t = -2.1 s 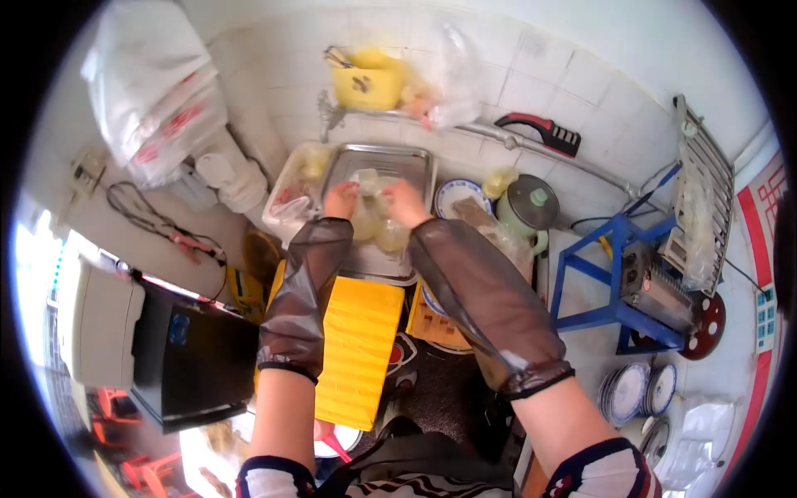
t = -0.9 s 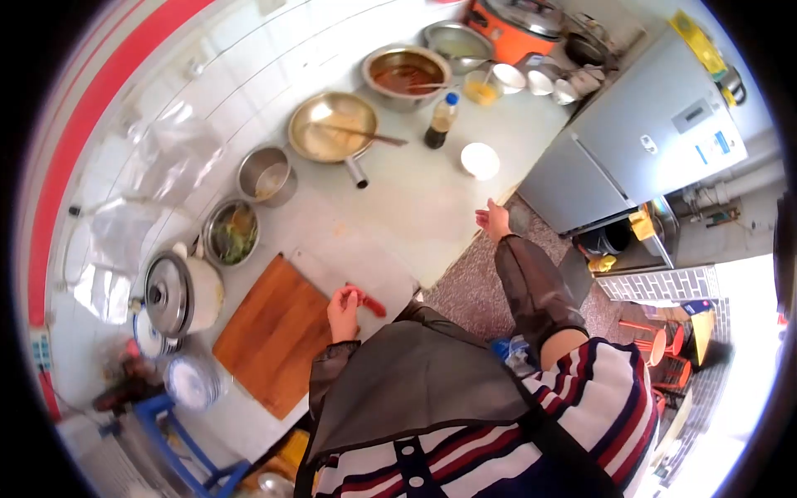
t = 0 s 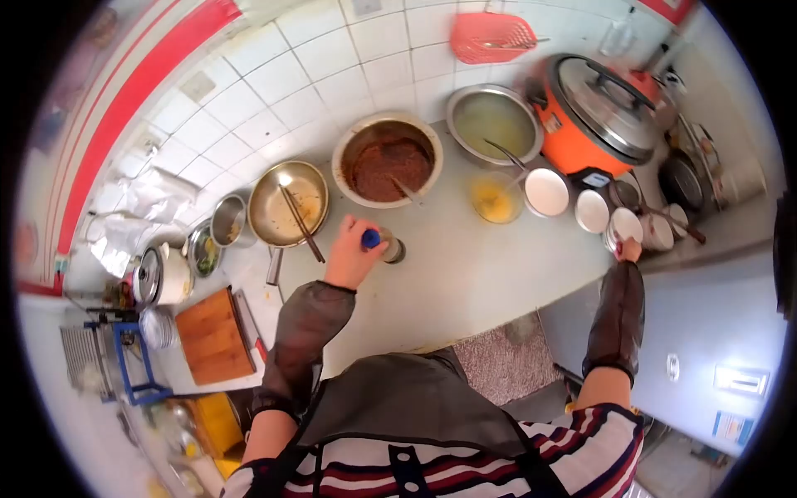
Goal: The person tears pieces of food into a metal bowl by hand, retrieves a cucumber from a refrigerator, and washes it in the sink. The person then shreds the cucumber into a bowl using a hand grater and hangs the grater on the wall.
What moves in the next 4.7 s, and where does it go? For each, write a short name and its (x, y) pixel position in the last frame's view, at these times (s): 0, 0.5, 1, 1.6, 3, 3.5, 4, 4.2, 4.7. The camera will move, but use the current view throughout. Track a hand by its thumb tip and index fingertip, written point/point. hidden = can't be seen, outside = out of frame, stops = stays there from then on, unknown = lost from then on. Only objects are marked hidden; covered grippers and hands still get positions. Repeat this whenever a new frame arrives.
sauce bottle with blue cap: (384, 244) (303, 125) (293, 169) (293, 169) hidden hidden hidden hidden hidden
deep metal bowl: (232, 222) (232, 222) (232, 222) (221, 238) (376, 359) hidden hidden hidden outside
left hand: (381, 244)/(372, 231) (299, 106)/(283, 105) (283, 166)/(267, 154) (250, 292)/(258, 289) (411, 396)/(414, 391) (428, 489)/(428, 484) (456, 476)/(455, 472) (470, 469)/(468, 465) outside
right hand: (620, 242)/(623, 245) (604, 270)/(607, 263) (490, 365)/(491, 348) (409, 452)/(414, 451) outside outside outside outside outside

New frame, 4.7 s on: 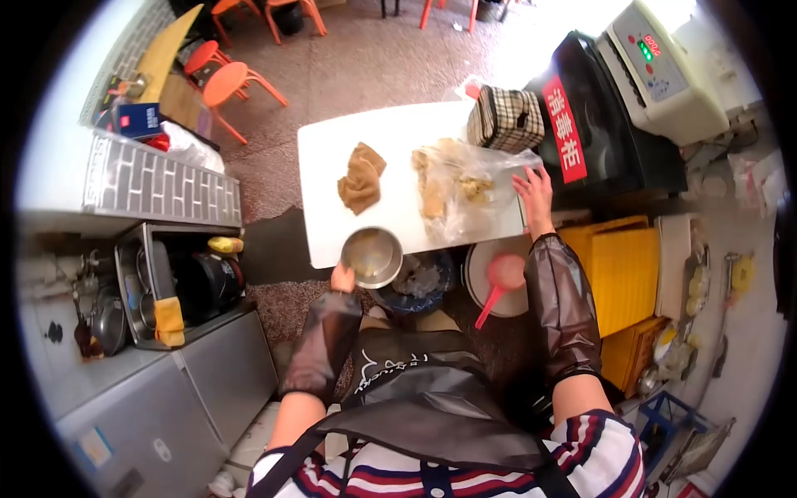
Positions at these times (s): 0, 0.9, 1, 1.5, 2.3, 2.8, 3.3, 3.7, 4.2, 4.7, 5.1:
deep metal bowl: (371, 256) (408, 225) (408, 225) (408, 225) (408, 225) (392, 219) (392, 213) stops
left hand: (351, 267)/(347, 255) (438, 180)/(441, 173) (431, 174)/(433, 164) (431, 147)/(431, 133) (436, 212)/(439, 201) (375, 222)/(365, 207) (377, 226)/(379, 220) stops
right hand: (532, 172)/(536, 167) (509, 181)/(515, 183) (509, 179)/(511, 179) (454, 177)/(450, 168) (440, 184)/(435, 166) (439, 192)/(433, 180) (407, 197)/(404, 180) (451, 207)/(447, 196) (435, 200)/(428, 182) (415, 191)/(418, 186) (454, 222)/(451, 214)

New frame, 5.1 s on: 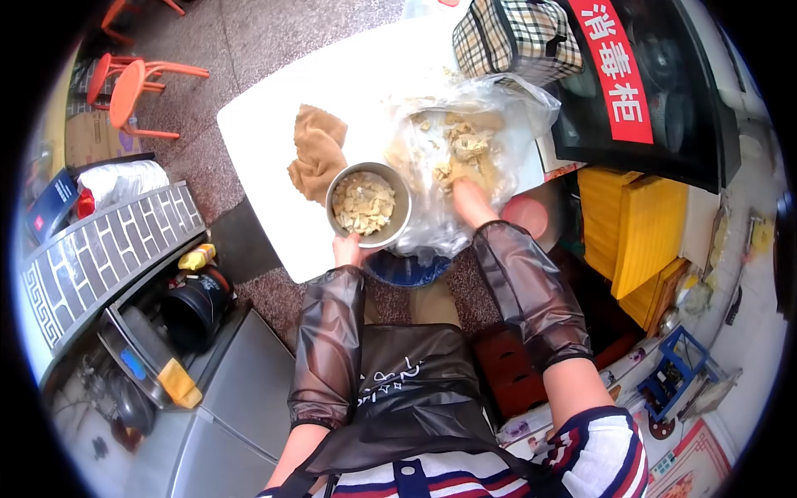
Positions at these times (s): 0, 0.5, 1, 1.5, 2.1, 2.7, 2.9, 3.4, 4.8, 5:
deep metal bowl: (369, 204) (369, 202) (388, 186) (379, 192) (376, 189) (376, 189) (376, 189) (376, 189) (475, 400) (488, 426)
left hand: (359, 236)/(356, 222) (363, 235)/(362, 220) (377, 217)/(375, 206) (373, 222)/(372, 211) (398, 174)/(406, 170) (378, 190)/(374, 195) (394, 191)/(373, 183) (468, 165)/(460, 161) (461, 410)/(478, 396) (486, 425)/(493, 417)
right hand: (460, 193)/(454, 181) (430, 150)/(428, 124) (438, 155)/(435, 138) (467, 173)/(473, 157) (431, 205)/(431, 196) (475, 148)/(473, 134) (478, 150)/(478, 134) (476, 172)/(478, 158) (485, 441)/(497, 434) (490, 472)/(497, 471)

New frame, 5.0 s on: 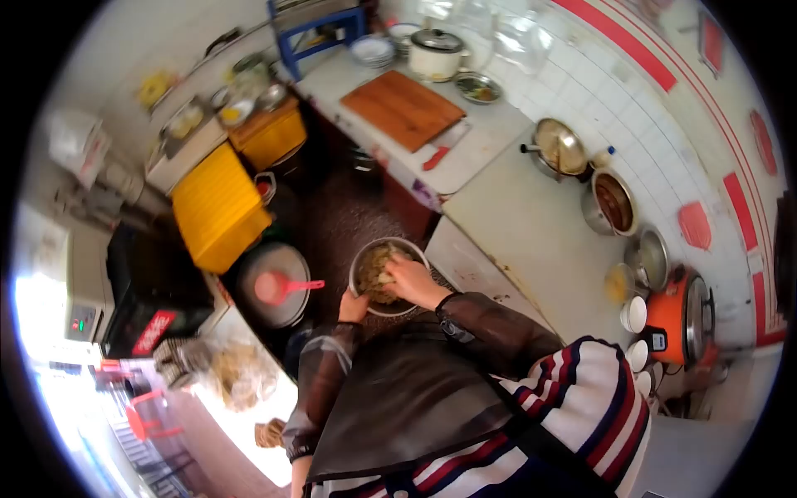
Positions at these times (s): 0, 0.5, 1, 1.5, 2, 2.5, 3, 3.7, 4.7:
deep metal bowl: (389, 276) (515, 202) stops
pale piece of tofu skin: (390, 265) (532, 196) (517, 190) (528, 186) (526, 184) (486, 249) (452, 259) (457, 235) (518, 184)
left hand: (363, 299)/(362, 288) (497, 204)/(472, 190) (516, 185)/(512, 184) (529, 187)/(523, 186) (523, 184)/(520, 182) (492, 253)/(487, 245) (464, 259)/(460, 258) (469, 235)/(465, 233) (524, 187)/(519, 187)
right hand: (383, 290)/(388, 274) (541, 200)/(535, 198) (550, 184)/(549, 186) (543, 184)/(543, 186) (547, 179)/(547, 181) (546, 190)/(546, 188) (522, 196)/(525, 197) (537, 185)/(533, 187) (544, 183)/(544, 182)

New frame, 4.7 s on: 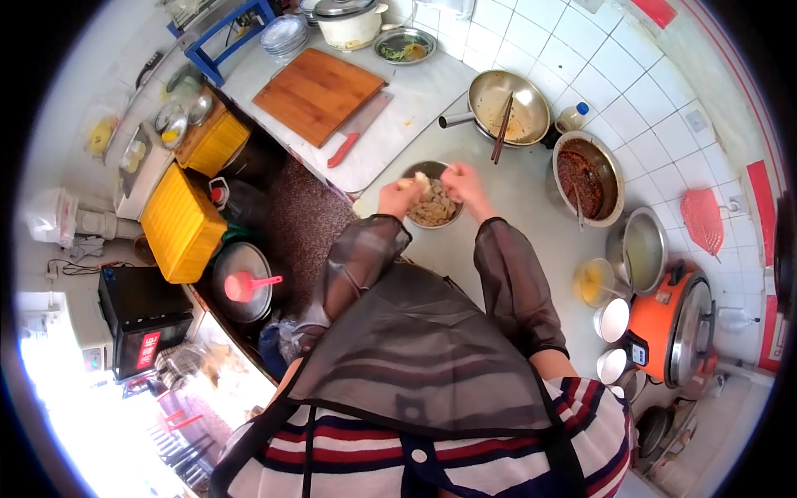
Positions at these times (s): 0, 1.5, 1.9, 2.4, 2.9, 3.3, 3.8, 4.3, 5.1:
pale piece of tofu skin: (413, 183) (413, 184) (425, 189) (422, 181) (414, 182) (420, 184) (430, 188) hidden hidden
left hand: (420, 187)/(418, 184) (418, 184)/(418, 182) (429, 192)/(421, 191) (416, 180)/(418, 180) (417, 183)/(415, 178) (422, 188)/(418, 186) (426, 191)/(425, 187) (431, 187)/(431, 183) (404, 198)/(399, 197)
right hand: (442, 181)/(443, 178) (439, 184)/(444, 180) (435, 187)/(437, 185) (436, 183)/(440, 185) (450, 176)/(451, 177) (443, 182)/(445, 182) (435, 194)/(438, 192) (438, 186)/(441, 183) (448, 206)/(452, 209)

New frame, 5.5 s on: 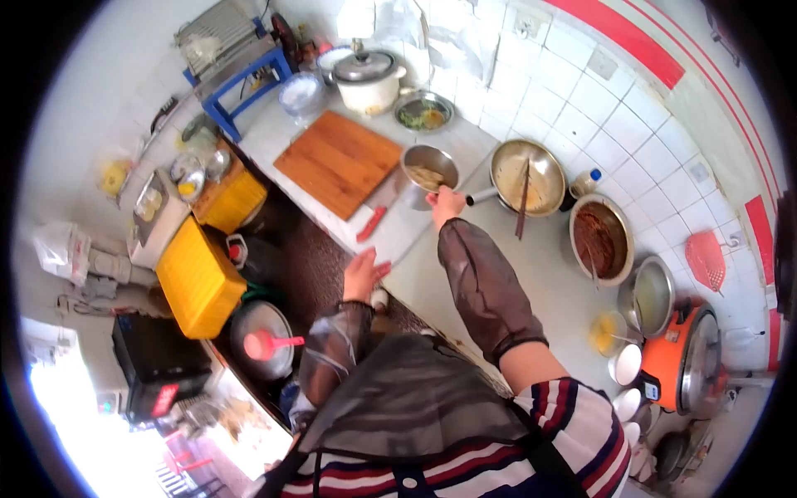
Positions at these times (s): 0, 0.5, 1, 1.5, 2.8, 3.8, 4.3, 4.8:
deep metal bowl: (428, 176) (460, 129) (460, 129) (460, 129) hidden hidden hidden hidden
left hand: (369, 254)/(373, 251) (390, 219)/(397, 220) (472, 333)/(476, 337) (530, 429)/(530, 428) outside outside outside outside
right hand: (443, 189)/(445, 189) (437, 217)/(430, 226) unknown

